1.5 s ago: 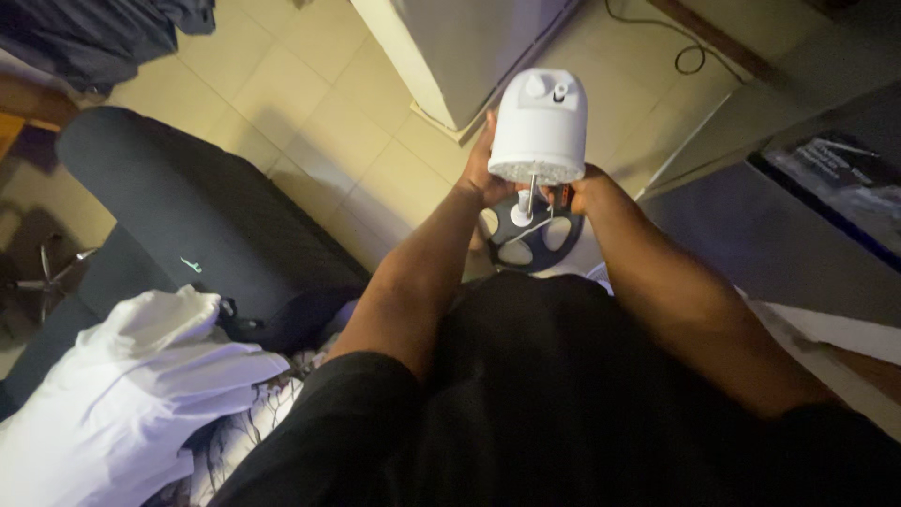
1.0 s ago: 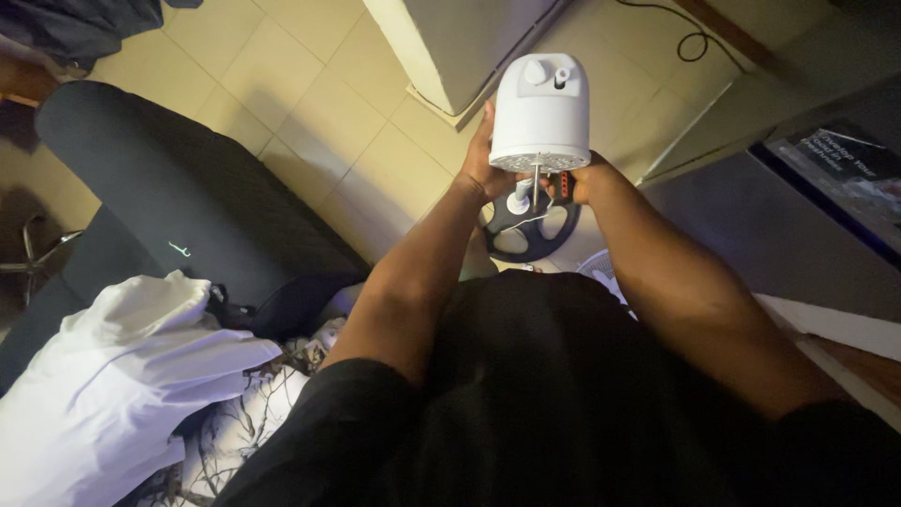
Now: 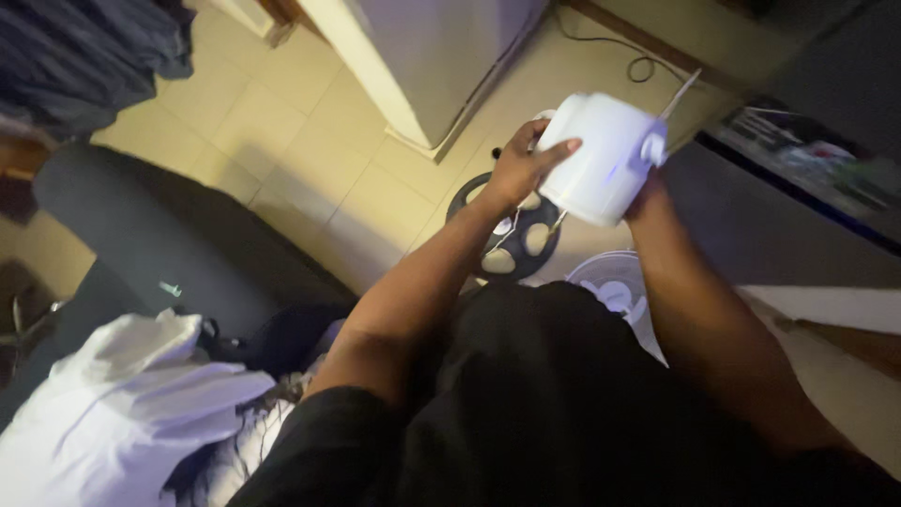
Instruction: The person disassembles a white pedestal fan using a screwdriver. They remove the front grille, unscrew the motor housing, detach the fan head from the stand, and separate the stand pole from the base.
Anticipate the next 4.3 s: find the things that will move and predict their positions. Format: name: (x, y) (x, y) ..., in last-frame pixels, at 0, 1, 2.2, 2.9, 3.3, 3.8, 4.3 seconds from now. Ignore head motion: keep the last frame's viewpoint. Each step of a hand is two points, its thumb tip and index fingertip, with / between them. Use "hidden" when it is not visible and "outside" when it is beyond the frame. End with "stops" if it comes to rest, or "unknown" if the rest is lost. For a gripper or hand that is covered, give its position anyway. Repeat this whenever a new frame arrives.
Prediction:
white fan motor housing: (598, 158) (569, 301) (497, 336) (487, 331) (494, 312) stops
red and black screwdriver: (673, 104) (622, 257) (519, 340) (503, 316) (496, 276) (498, 266) (529, 309)
fan stand pole with black round base: (503, 228) (503, 228) (503, 228) (503, 228) (495, 248) (509, 257) (477, 276)
white power cord: (504, 237) (504, 237) (504, 237) (504, 237) (504, 237) (513, 269) (489, 301)
left hand: (577, 144)/(560, 131) (572, 304)/(526, 257) (503, 344)/(479, 307) (491, 347)/(469, 316) (486, 236)/(471, 224) (490, 222)/(482, 219) (484, 217)/(474, 216)
right hand: (616, 121)/(594, 124) (587, 267)/(569, 261) (518, 333)/(512, 336) (503, 324)/(507, 329) (500, 289)/(502, 285) (488, 273)/(489, 275) (516, 313)/(513, 309)

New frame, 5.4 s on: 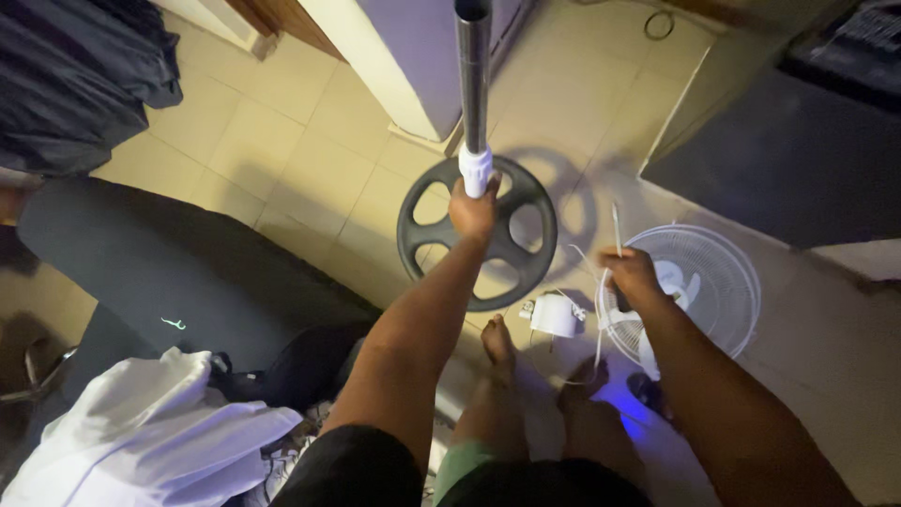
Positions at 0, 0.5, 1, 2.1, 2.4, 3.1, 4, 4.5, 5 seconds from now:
red and black screwdriver: (619, 261) (537, 131) (585, 113) (562, 77) (562, 14) (579, 23) outside (634, 177) (616, 137)
fan stand pole with black round base: (477, 211) (518, 229) (540, 220) (536, 243) (541, 238) (558, 241) (573, 242) (573, 247) (556, 234)
white pole locking collar: (476, 166) (515, 141) (558, 119) (583, 95) (579, 79) (595, 89) (639, 99) (610, 102) (590, 142)
left hand: (497, 177)/(478, 185) (540, 186)/(521, 180) (581, 163)/(572, 151) (589, 141)/(578, 130) (598, 139)/(584, 126) (614, 155)/(608, 141) (650, 164)/(633, 156) (635, 165)/(625, 162) (616, 180)/(609, 174)
right hand: (599, 260)/(599, 257) (504, 155)/(510, 135) (545, 144)/(552, 123) (562, 141)/(592, 86) (546, 88)/(572, 67) (553, 100)/(575, 89) (594, 148)/(605, 114) (572, 151)/(566, 111) (585, 177)/(566, 128)

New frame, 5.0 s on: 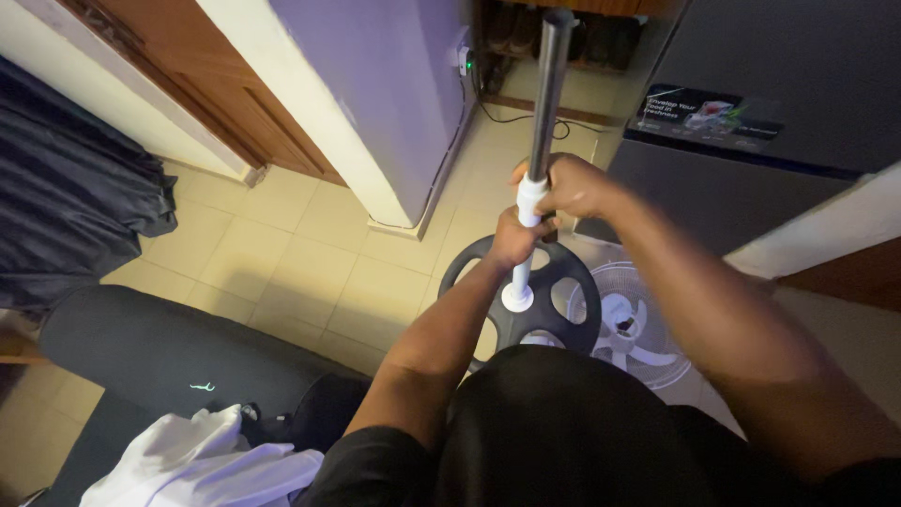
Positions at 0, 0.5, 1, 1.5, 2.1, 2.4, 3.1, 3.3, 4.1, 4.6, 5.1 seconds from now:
red and black screwdriver: (547, 185) (535, 169) (531, 176) (539, 204) (521, 246) (517, 237) (505, 247) (478, 252) (526, 299) (525, 290) (524, 288)
fan stand pole with black round base: (521, 279) (513, 284) (508, 287) (496, 282) (476, 299) (481, 295) (495, 297) (497, 282) (494, 262) (485, 242) (486, 243)
white pole locking collar: (532, 194) (533, 210) (532, 218) (533, 233) (521, 273) (528, 273) (526, 285) (527, 283) (521, 263) stops
left hand: (556, 221)/(551, 217) (547, 237)/(544, 225) (546, 239)/(540, 223) (544, 247)/(538, 231) (530, 280)/(527, 262) (541, 281)/(537, 265) (516, 247)/(532, 259) (458, 235)/(472, 240) (530, 258)/(537, 262) (529, 249)/(533, 255) (526, 244)/(534, 253)
right hand: (532, 214)/(514, 185) (533, 221)/(523, 189) (524, 237)/(529, 208) (556, 218)/(550, 208) (524, 252)/(519, 272) (529, 255)/(525, 268) (519, 269)/(522, 273) (526, 281)/(513, 268) (518, 246)/(514, 262) (524, 247)/(529, 264) (522, 236)/(533, 252)

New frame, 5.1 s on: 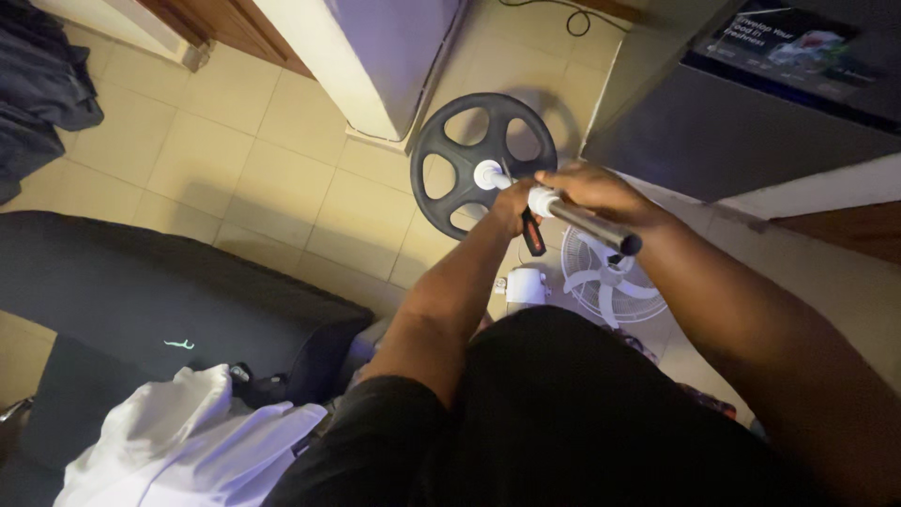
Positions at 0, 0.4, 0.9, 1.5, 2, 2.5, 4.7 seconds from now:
red and black screwdriver: (529, 228) (532, 227) (525, 227) (527, 224) (536, 213) (536, 209) (549, 209)
fan stand pole with black round base: (494, 177) (492, 175) (481, 185) (488, 193) (491, 202) (504, 213) (498, 220)
white pole locking collar: (542, 201) (547, 203) (604, 217) (591, 191) (609, 140) (641, 94) hidden
right hand: (542, 175)/(550, 194) (538, 197)/(542, 211) (588, 207)/(575, 212) (593, 221)/(577, 177) (566, 169)/(583, 146) (587, 145)/(600, 112) unknown

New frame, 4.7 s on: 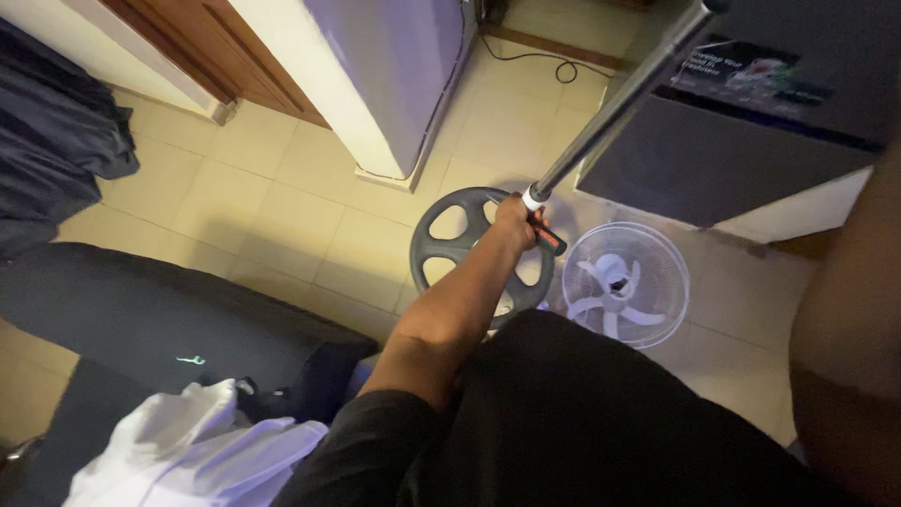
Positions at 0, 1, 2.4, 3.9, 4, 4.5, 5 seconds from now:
red and black screwdriver: (543, 232) (545, 223) (555, 218) (548, 229) (546, 228) (539, 244) (531, 249)
fan stand pole with black round base: (496, 245) (505, 234) (510, 233) (507, 239) (509, 237) (515, 237) (530, 226)
white pole locking collar: hidden (574, 167) (604, 143) (573, 181) (575, 178) (615, 230) (628, 294)
left hand: (524, 195)/(536, 196) (525, 187)/(537, 190) (536, 184)/(546, 187) (541, 186)/(548, 191) (540, 187)/(547, 191) (531, 202)/(538, 209) (516, 212)/(526, 218)

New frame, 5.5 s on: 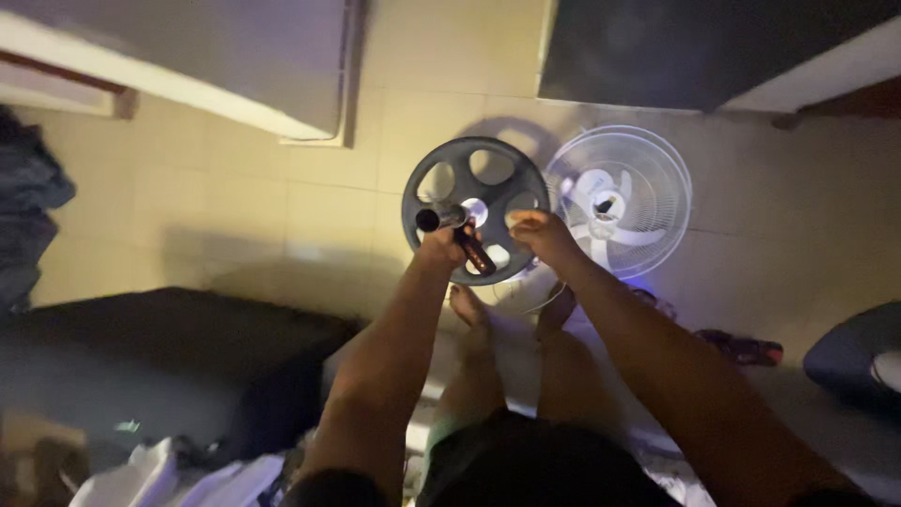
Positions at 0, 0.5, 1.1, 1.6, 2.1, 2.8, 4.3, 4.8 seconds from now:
red and black screwdriver: (472, 249) (413, 234) (383, 195) (391, 185) (395, 178) (398, 150) hidden (432, 261)
fan stand pole with black round base: (470, 213) (435, 214) (386, 220) (396, 225) (416, 207) (432, 204) (431, 232) (437, 229)
white round pole base cap: (474, 213) (474, 213) (413, 203) (428, 203) (443, 172) (451, 147) hidden (589, 194)
left hand: (454, 208)/(461, 212) (398, 178)/(416, 188) (425, 224)/(380, 210) (428, 215)/(396, 203) (438, 190)/(413, 180) (441, 181)/(405, 147) (446, 208)/(423, 202) (437, 201)/(420, 196)
right hand: (514, 235)/(515, 216) (422, 203)/(416, 190) (330, 126)/(334, 103) (340, 132)/(346, 113) (380, 142)/(388, 88) (450, 176)/(432, 146) unknown

